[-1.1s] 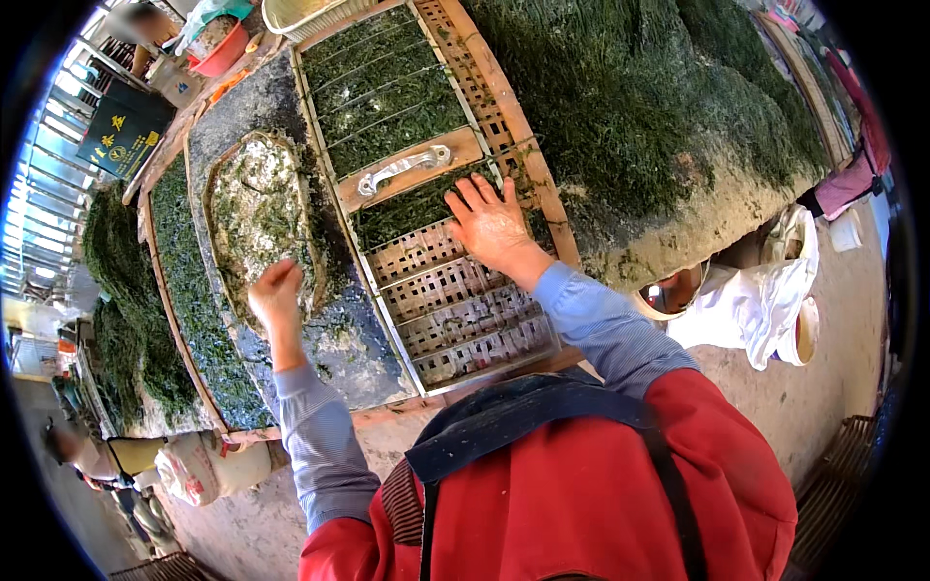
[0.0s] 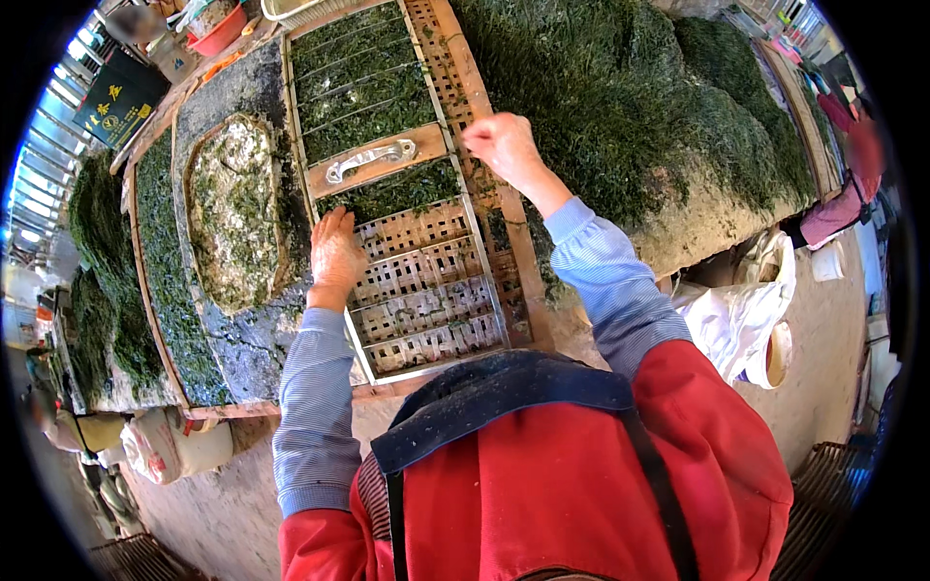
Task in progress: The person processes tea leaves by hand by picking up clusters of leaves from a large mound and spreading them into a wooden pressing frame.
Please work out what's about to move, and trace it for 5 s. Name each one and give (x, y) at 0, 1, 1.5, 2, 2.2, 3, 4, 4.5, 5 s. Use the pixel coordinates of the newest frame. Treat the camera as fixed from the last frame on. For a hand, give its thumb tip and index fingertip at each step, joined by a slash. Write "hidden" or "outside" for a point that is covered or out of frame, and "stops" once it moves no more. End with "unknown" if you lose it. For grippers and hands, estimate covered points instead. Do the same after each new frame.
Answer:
left hand: (351, 248)/(349, 213) (434, 221)/(437, 180) (437, 224)/(440, 181) (379, 222)/(344, 210) (358, 226)/(339, 215) (259, 314)/(259, 300) (321, 250)/(335, 228) (331, 225)/(331, 219) (317, 222)/(325, 206)
right hand: (467, 140)/(466, 141) (479, 162)/(479, 169) (676, 128)/(683, 132) (439, 220)/(433, 193) (402, 225)/(405, 217) (474, 244)/(478, 229) (426, 255)/(439, 248) (414, 200)/(412, 183) (553, 237)/(568, 208)

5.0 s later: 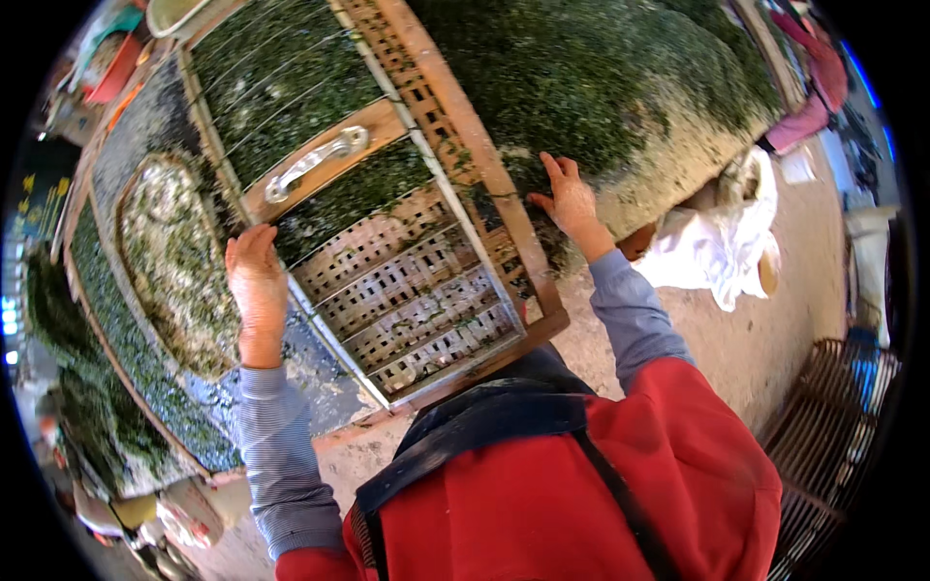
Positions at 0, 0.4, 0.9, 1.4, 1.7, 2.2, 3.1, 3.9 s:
wooden press block with metal handle: (321, 163) (321, 163) (321, 163) (321, 163) (321, 163) (320, 185) (379, 174) (379, 174)
left hand: (270, 252)/(273, 231) (299, 265)/(298, 247) (379, 211)/(382, 204) (355, 238)/(368, 216) (323, 213)/(317, 206) (255, 199)/(243, 193) (311, 203)/(289, 172) (552, 7)/(601, 33)
right hand: (536, 195)/(546, 161) (458, 126)/(446, 117) (430, 145)/(418, 135) (402, 202)/(388, 203) (378, 186)/(381, 183) (370, 183)/(367, 175) (518, 104)/(517, 84) outside

